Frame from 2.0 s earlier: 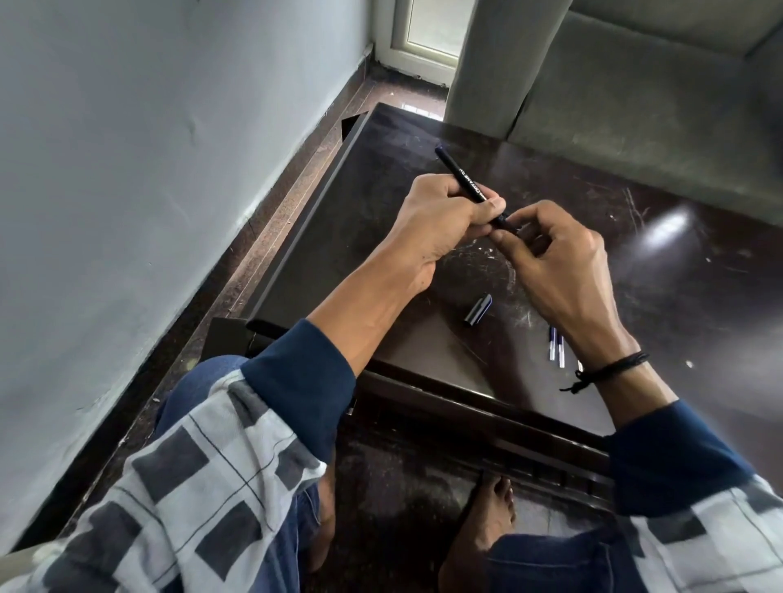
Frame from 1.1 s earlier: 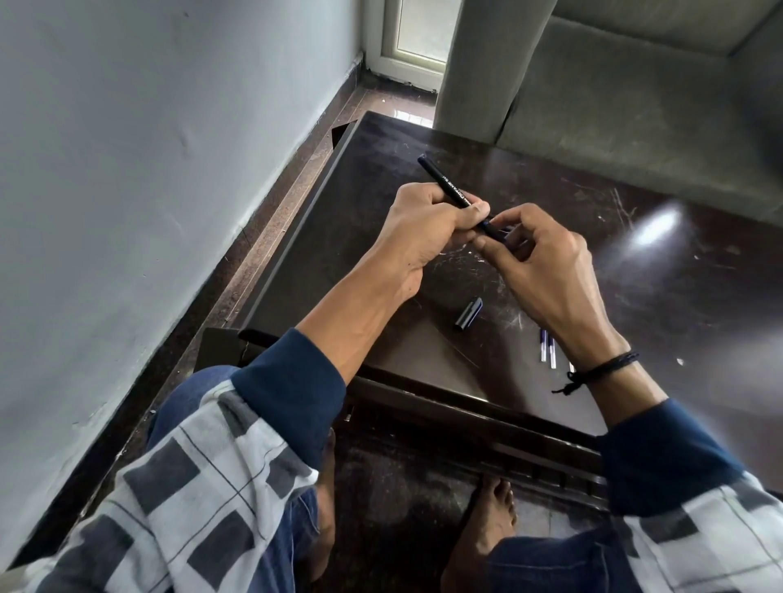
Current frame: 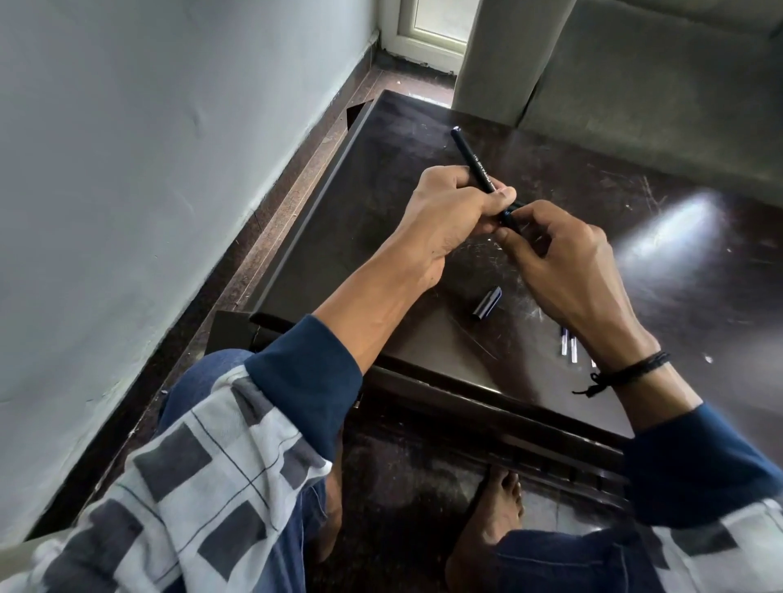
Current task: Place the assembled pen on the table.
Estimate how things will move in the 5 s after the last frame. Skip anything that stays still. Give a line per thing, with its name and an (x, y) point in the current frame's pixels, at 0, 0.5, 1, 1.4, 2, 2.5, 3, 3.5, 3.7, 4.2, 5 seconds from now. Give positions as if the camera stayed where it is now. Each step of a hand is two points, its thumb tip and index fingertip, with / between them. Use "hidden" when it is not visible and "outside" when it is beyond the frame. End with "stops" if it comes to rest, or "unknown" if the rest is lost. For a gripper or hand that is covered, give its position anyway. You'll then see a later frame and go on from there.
black pen with white lettering: (485, 182) (481, 177) (479, 180) (477, 182) (477, 182) (475, 178) (461, 169) (459, 168) (458, 169) (463, 172) (483, 196)
black pen cap: (487, 303) (487, 303) (487, 303) (487, 303) (487, 303) (487, 303) (489, 306) (484, 306) (477, 309) (532, 227) (519, 224)
left hand: (502, 199)/(502, 201) (500, 197)/(501, 196) (499, 198)/(500, 196) (497, 199)/(497, 199) (499, 202)/(500, 199) (491, 193)/(492, 187) (479, 176)/(480, 172) (479, 176)/(478, 173) (477, 177)/(476, 174) (479, 182)/(483, 177) (503, 211)/(504, 205)
right hand: (500, 230)/(508, 222) (510, 224)/(504, 215) (506, 219)/(520, 216) (510, 219)/(519, 224) (510, 218)/(508, 234) (561, 197)/(559, 211) (489, 308)/(479, 296) (493, 305)/(481, 295) (486, 313)/(475, 299) (526, 244)/(533, 227) (523, 236)/(524, 220)

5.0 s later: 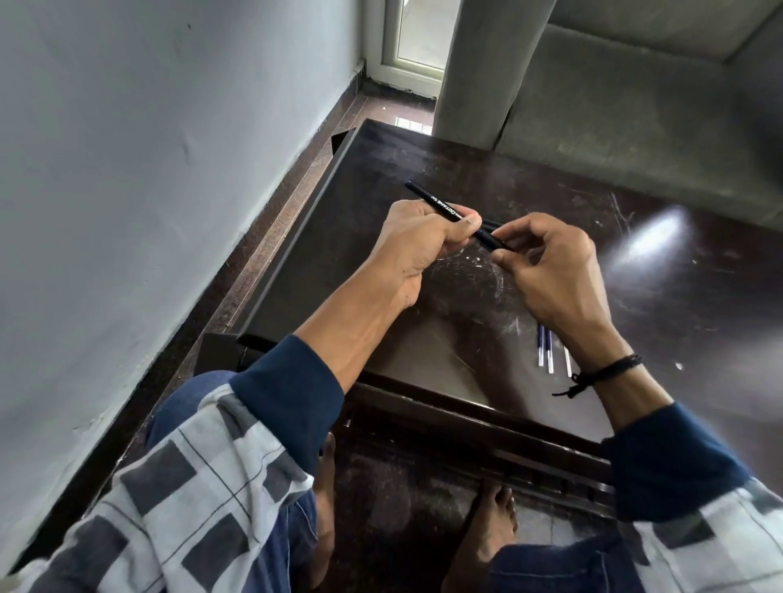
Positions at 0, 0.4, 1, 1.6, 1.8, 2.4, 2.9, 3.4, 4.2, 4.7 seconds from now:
black pen with white lettering: (455, 218) (463, 212) (479, 222) (471, 223) (465, 224) (457, 228) (452, 281) stops
pair of capped black pens: (487, 226) (487, 226) (487, 226) (487, 226) (487, 226) (455, 212) (441, 272) stops
bunch of pen refills: (547, 337) (547, 337) (547, 337) (547, 337) (547, 337) (547, 337) (547, 337) (547, 337) (477, 343) (397, 344)
left hand: (474, 231)/(475, 226) (476, 223)/(475, 220) (438, 216)/(428, 200) (427, 201)/(420, 191) (428, 177)/(429, 170) (386, 137)/(392, 128) (386, 145)/(393, 135) (403, 144)/(411, 138) (391, 126)/(402, 119) (398, 131)/(407, 126)
right hand: (495, 254)/(494, 239) (496, 244)/(498, 229) (514, 242)/(513, 231) (506, 236)/(503, 231) (500, 228)/(503, 213) (474, 235)/(464, 216) (472, 283)/(447, 260) (538, 263)/(536, 244) (481, 358)/(474, 352) (421, 360)/(400, 363)

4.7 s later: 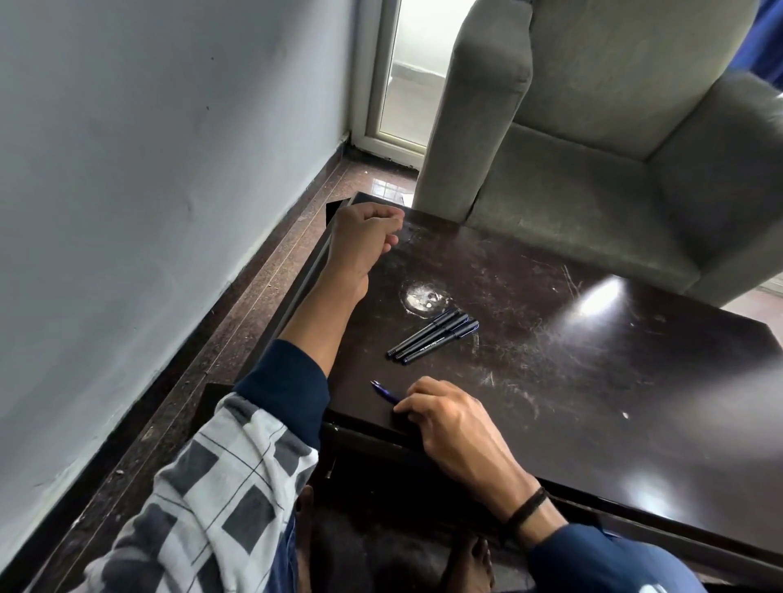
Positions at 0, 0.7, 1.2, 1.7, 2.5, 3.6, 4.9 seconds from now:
black pen with white lettering: (440, 344) (440, 344) (433, 344) (473, 364) (470, 365) (488, 363) (486, 364)
pair of capped black pens: (427, 335) (427, 335) (423, 339) (459, 361) (458, 363) (473, 361) (471, 362)
bunch of pen refills: (391, 397) (362, 363) (369, 362) (369, 362) (378, 355) (383, 349) (386, 345)
left hand: (395, 219)/(403, 215) (395, 216)/(404, 213) (397, 219)/(404, 215) (397, 332)/(418, 286) (365, 398)/(388, 381) (375, 398)/(393, 371) (379, 388)/(397, 365)
right hand: (411, 412)/(392, 415) (370, 340)/(369, 342) (406, 352)/(409, 335) (455, 394)/(443, 366) (451, 411)/(440, 365) (464, 408)/(454, 364) (468, 407)/(457, 354)

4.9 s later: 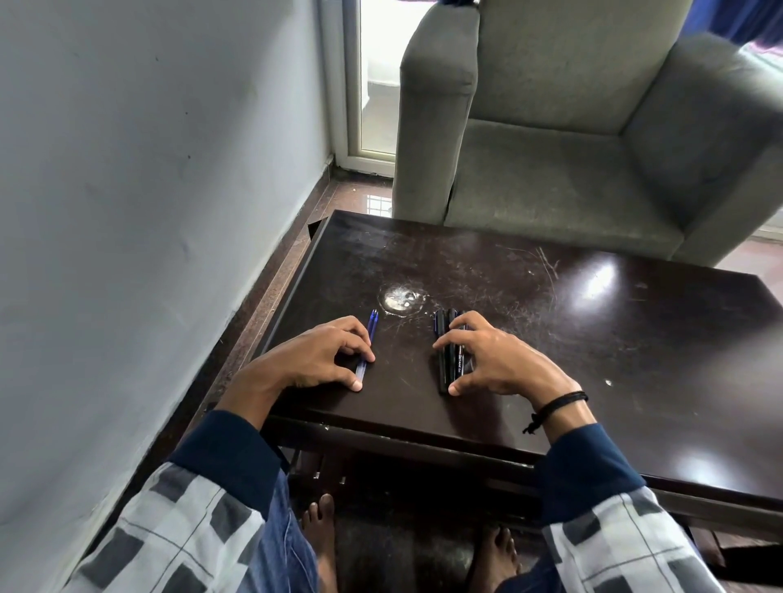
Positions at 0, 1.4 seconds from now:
left hand: (362, 387)/(377, 364) (366, 323)/(364, 288)
right hand: (447, 394)/(433, 346) (441, 352)/(442, 326)

